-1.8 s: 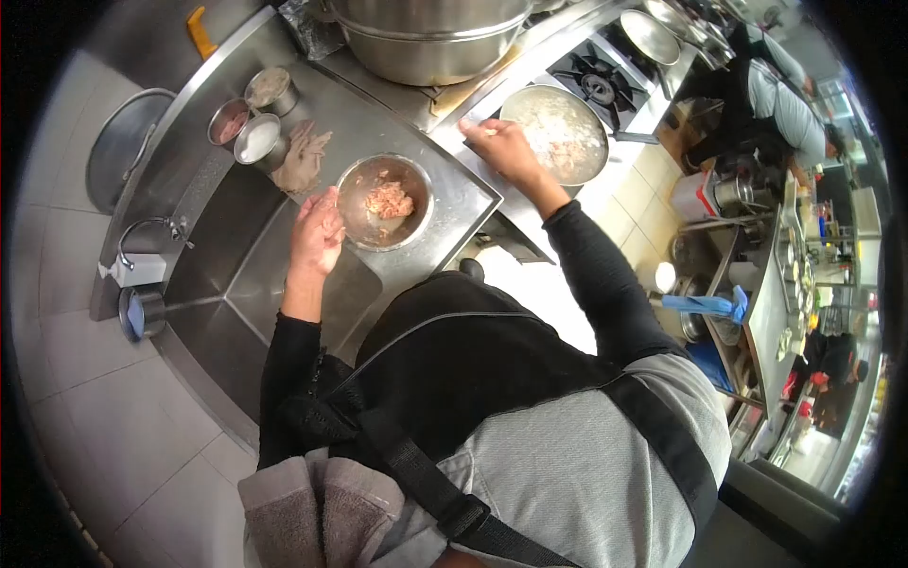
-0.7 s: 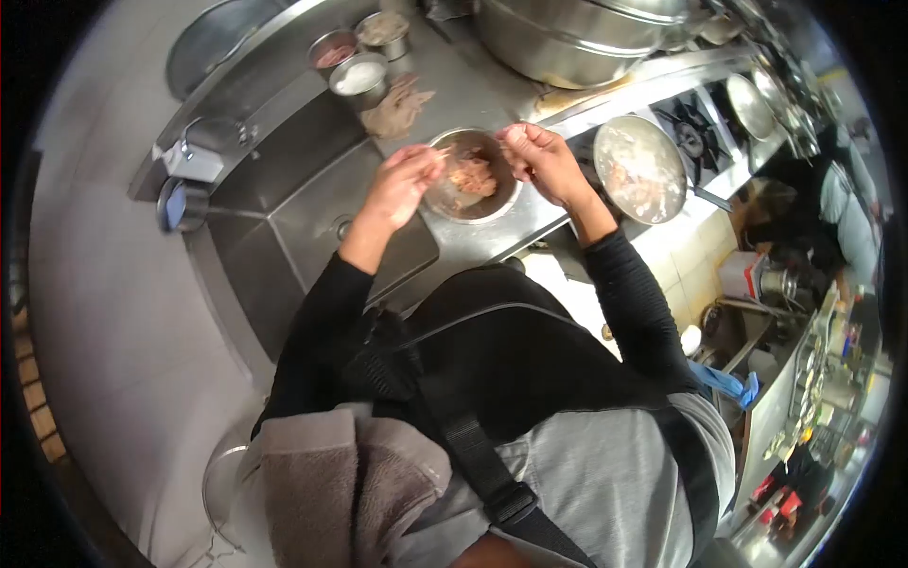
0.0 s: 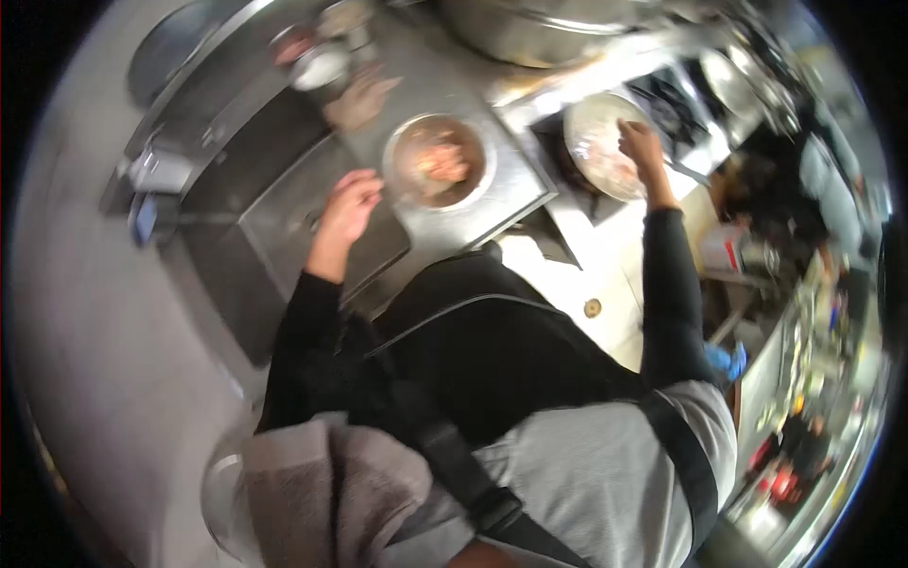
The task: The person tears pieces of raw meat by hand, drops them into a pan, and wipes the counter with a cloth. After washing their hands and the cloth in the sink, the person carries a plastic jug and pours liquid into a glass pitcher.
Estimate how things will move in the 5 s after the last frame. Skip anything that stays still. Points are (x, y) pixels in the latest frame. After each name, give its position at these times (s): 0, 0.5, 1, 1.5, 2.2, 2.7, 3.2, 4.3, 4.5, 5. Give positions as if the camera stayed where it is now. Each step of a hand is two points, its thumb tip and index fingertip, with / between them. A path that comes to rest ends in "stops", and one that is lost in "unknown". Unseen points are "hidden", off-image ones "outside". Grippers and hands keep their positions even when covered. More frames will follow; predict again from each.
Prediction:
clump of raw meat: (443, 160) (412, 163) (389, 140) (361, 151) (373, 148) (397, 157) (411, 150) (378, 140) (366, 138) (389, 153)
left hand: (370, 181)/(368, 173) (394, 177)/(391, 176) (378, 135)/(395, 119) (370, 145)/(373, 133) (340, 122)/(369, 126) (385, 141)/(399, 137) (414, 155)/(416, 138) (383, 139)/(378, 127) (373, 139)/(372, 121) (393, 146)/(398, 134)
right hand: (612, 123)/(614, 129) (424, 175)/(410, 146) (407, 143)/(408, 124) (428, 116)/(418, 119) (492, 92)/(489, 113) (601, 153)/(596, 152) (470, 151)/(473, 116) (482, 103)/(465, 116) (454, 121)/(439, 134) (434, 113)/(418, 121)

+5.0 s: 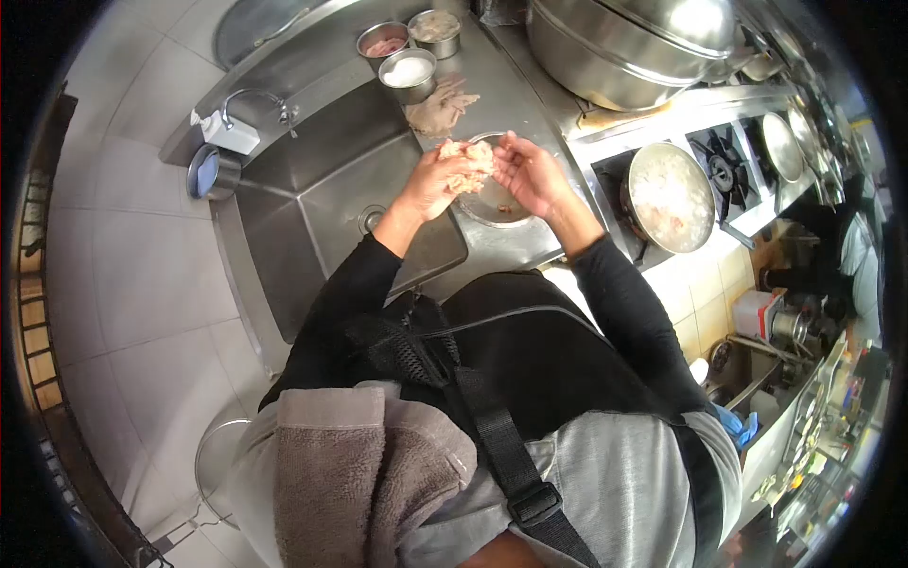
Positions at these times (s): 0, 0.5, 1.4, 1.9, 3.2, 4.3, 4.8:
clump of raw meat: (465, 165) (455, 168) (450, 162) (470, 159) (490, 179) (486, 168) (481, 160)
left hand: (472, 159)/(477, 149) (466, 159)/(468, 155) (454, 146)/(459, 142) (485, 151)/(489, 147) (489, 171)/(495, 152) (486, 168)/(482, 137) (490, 176)/(488, 144)
right hand: (513, 136)/(496, 141) (473, 172)/(474, 158) (535, 148)/(527, 140) (493, 163)/(487, 154) (662, 164)/(673, 166) (501, 171)/(503, 165) (501, 171)/(497, 161)

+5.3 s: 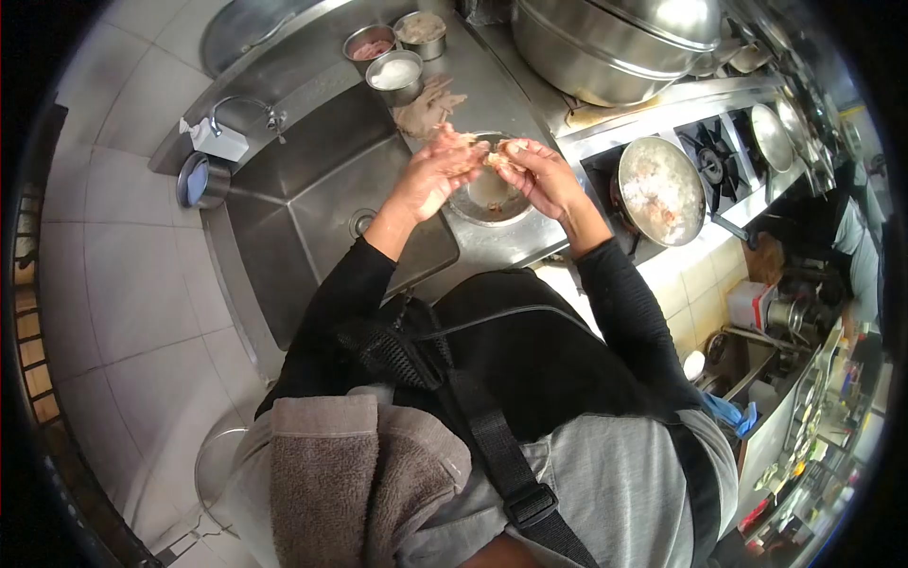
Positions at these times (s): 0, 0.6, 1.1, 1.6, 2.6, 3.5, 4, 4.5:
clump of raw meat: (457, 146) (469, 157) (468, 169) (464, 166) (475, 167) (470, 176) (476, 170) (475, 155)
left hand: (468, 151)/(466, 137) (477, 159)/(474, 143) (453, 139)/(469, 149) (449, 141)/(467, 151) (481, 169)/(481, 162) (474, 164)/(472, 156) (478, 168)/(481, 158) (480, 169)/(481, 151)
right hand: (512, 149)/(503, 146) (506, 171)/(514, 167) (547, 154)/(527, 149) (645, 181)/(638, 179) (492, 159)/(489, 158) (636, 167)/(635, 178) (625, 143)/(622, 136) (498, 163)/(492, 157)

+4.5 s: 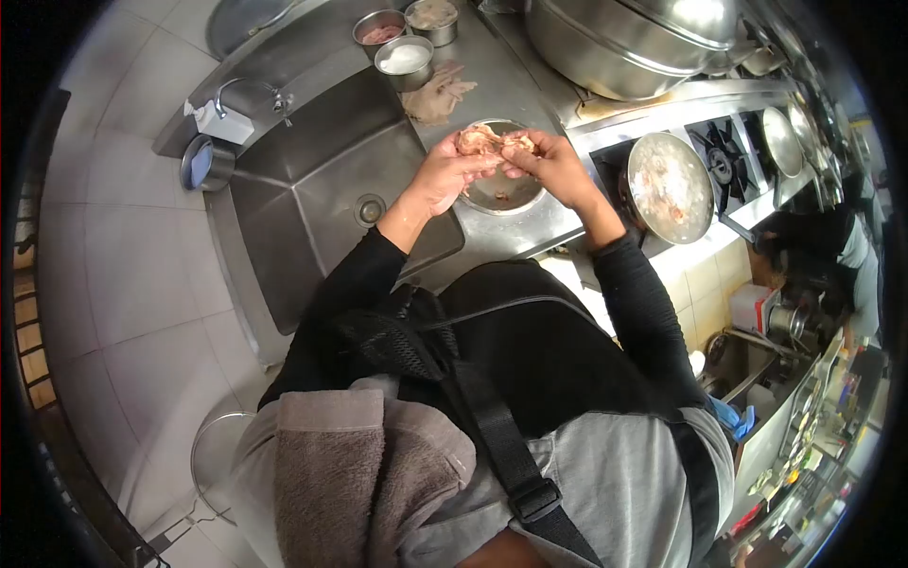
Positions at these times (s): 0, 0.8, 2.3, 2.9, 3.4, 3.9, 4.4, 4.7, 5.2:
clump of raw meat: (484, 142) (462, 135) (493, 147) (480, 140) (489, 133) (456, 142) (474, 156) hidden hidden
left hand: (489, 156)/(491, 139) (469, 138)/(464, 132) (473, 142)/(481, 137) (459, 133)/(474, 129) (467, 127)/(492, 129) (439, 128)/(446, 136) (485, 127)/(475, 138) (449, 166)/(440, 164) (451, 177)/(453, 169)
right hand: (508, 151)/(501, 145) (550, 148)/(546, 147) (504, 144)/(499, 135) (525, 139)/(515, 139) (478, 152)/(506, 134) (594, 124)/(594, 148) (584, 156)/(587, 169) (498, 199)/(511, 186) (499, 163)/(491, 163)

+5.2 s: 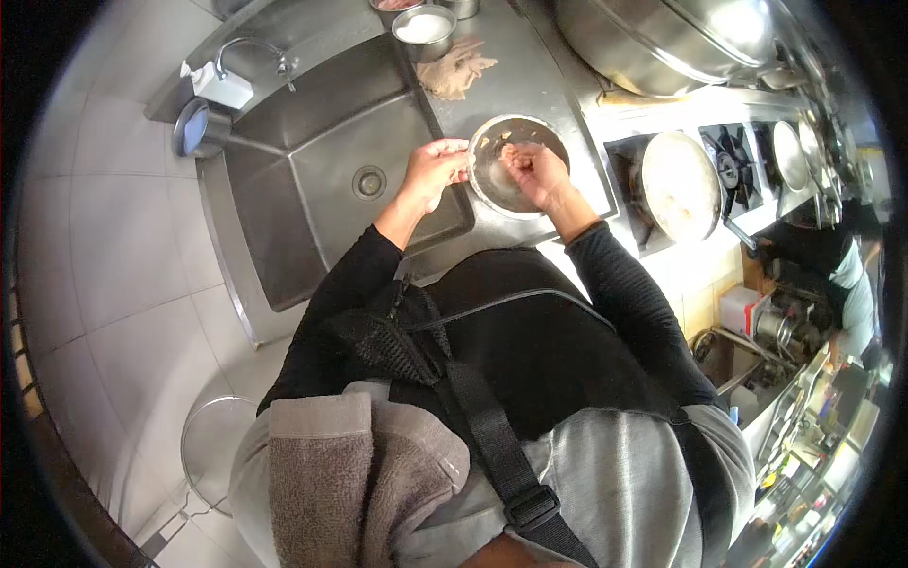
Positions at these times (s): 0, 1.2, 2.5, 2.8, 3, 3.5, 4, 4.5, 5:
steel mixing bowl: (518, 166) (532, 142) (516, 148) (516, 148) (516, 148) (516, 148) (486, 150) (355, 185) (360, 178)
left hand: (469, 155)/(471, 147) (484, 149)/(485, 126) (473, 131)/(477, 130) (607, 124)/(607, 110) (637, 145)/(641, 131) (436, 135)/(430, 136) (444, 167)/(441, 167) (341, 206)/(342, 206) (308, 86)/(303, 86)
right hand: (518, 146)/(509, 144) (494, 128)/(488, 130) (700, 180)/(708, 182) (650, 140)/(635, 129) (656, 134)/(639, 133) (723, 174)/(727, 193) (692, 163)/(701, 156) (459, 162)/(488, 111) (494, 130)/(521, 88)

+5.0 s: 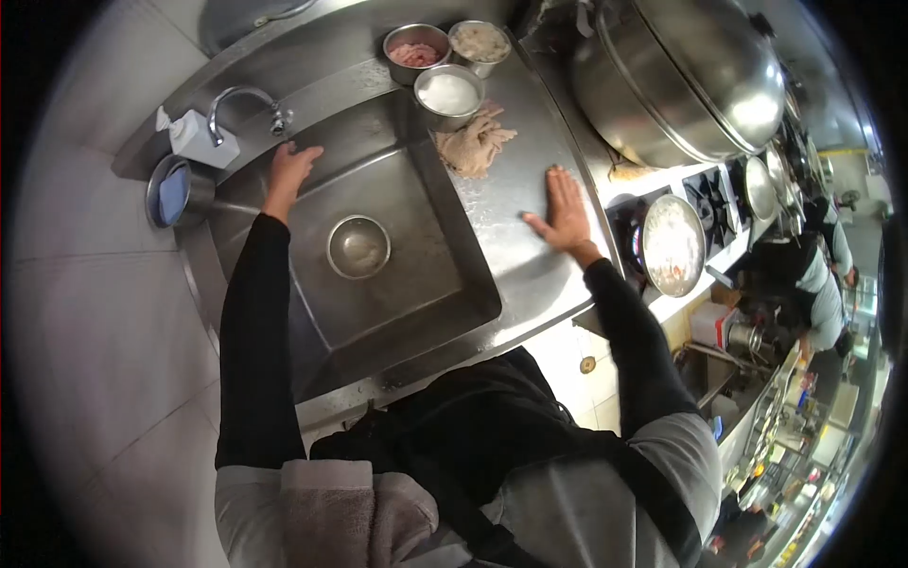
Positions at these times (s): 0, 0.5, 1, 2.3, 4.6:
beige wiping cloth: (474, 142) (474, 142) (474, 142) (496, 129) (484, 171)
left hand: (309, 150)/(300, 148) (263, 194)/(267, 194) (256, 187)/(262, 184) (433, 245)/(431, 230) (347, 266)/(346, 267)
right hand: (522, 216)/(548, 171) (288, 199)/(284, 202) (221, 184)/(232, 180) (498, 155)/(502, 126) (465, 203)/(485, 164)

